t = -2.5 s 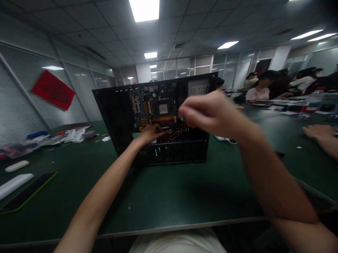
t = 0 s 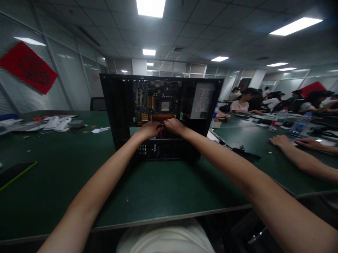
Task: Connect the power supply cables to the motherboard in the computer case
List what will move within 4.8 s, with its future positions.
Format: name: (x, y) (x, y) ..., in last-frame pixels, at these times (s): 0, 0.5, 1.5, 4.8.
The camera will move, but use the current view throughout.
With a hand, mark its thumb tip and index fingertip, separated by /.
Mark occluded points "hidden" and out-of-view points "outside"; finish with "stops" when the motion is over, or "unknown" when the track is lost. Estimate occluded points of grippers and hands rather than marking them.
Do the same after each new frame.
black computer case: (160, 117) (160, 117) (162, 120) (75, 124)
left hand: (161, 129)/(162, 128) (160, 128)/(161, 126) (151, 145)/(149, 140) unknown
right hand: (166, 125)/(166, 125) (166, 126)/(167, 125) (195, 130)/(193, 129) (104, 144)/(115, 133)

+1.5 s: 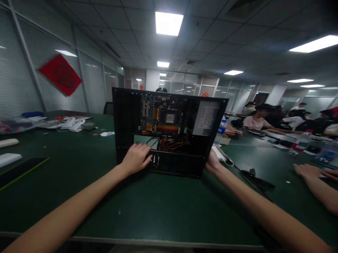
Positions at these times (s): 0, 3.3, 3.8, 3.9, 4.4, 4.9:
black computer case: (165, 131) (86, 127) (87, 127) (86, 128) (96, 130) (109, 135)
right hand: (199, 144)/(197, 144) (108, 148)/(121, 138) (119, 134)/(118, 146) (120, 134)/(119, 146) (131, 136)/(124, 146) (146, 141)/(141, 150)

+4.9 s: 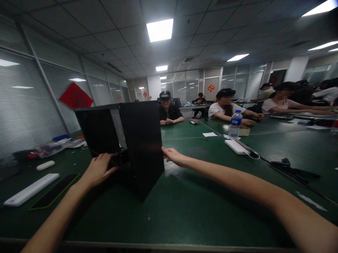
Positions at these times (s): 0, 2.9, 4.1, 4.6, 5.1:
black computer case: (127, 146) (173, 137) stops
multicolored power cable bundle with connector: hidden (176, 149) (183, 146) (175, 136) (177, 138)
left hand: (117, 166)/(115, 156) (169, 154)/(168, 153) (179, 154)/(179, 149) (172, 134)/(175, 130) (173, 139)/(179, 127)
right hand: (161, 146)/(158, 156) (181, 152)/(183, 157) (178, 134)/(177, 135) (181, 124)/(174, 123) (177, 129)/(173, 124)

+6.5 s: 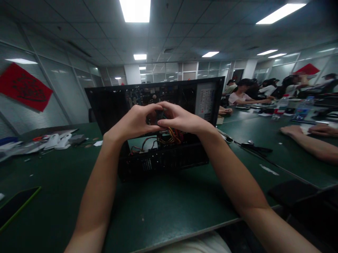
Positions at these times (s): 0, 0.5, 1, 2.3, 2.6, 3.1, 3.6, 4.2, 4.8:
multicolored power cable bundle with connector: (169, 132) (171, 133) (172, 136) (174, 138) (174, 139) (174, 139) (172, 137) (170, 137) (167, 140)
left hand: (161, 128)/(164, 110) (164, 130)/(163, 110) (167, 139)/(164, 116) (165, 133)/(166, 115) (166, 133)/(166, 116) (161, 132)/(162, 116) (164, 135)/(164, 116) (163, 135)/(163, 115) (163, 134)/(161, 121)
right hand: (159, 124)/(151, 112) (163, 127)/(148, 109) (169, 135)/(150, 117) (170, 136)/(151, 112) (170, 137)/(150, 115) (166, 134)/(148, 117) (165, 131)/(149, 117) (161, 129)/(148, 117) (156, 127)/(152, 121)

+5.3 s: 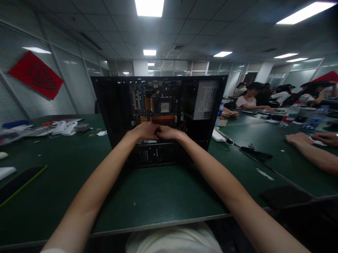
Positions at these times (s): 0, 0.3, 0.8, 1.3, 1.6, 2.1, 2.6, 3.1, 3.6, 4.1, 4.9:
left hand: (158, 138)/(158, 132) (159, 130)/(161, 123) (157, 119)/(160, 111) (161, 128)/(163, 128) (161, 126)/(164, 124) (159, 129)/(160, 129) (160, 128)/(159, 127) (160, 127)/(160, 127) (160, 128)/(160, 127) (159, 128)/(159, 128) (159, 129)/(160, 130)
right hand: (156, 135)/(155, 135) (159, 124)/(155, 124) (166, 120)/(159, 112) (170, 125)/(168, 125) (168, 125)/(166, 124) (169, 130)/(167, 127) (167, 129)/(166, 127) stops

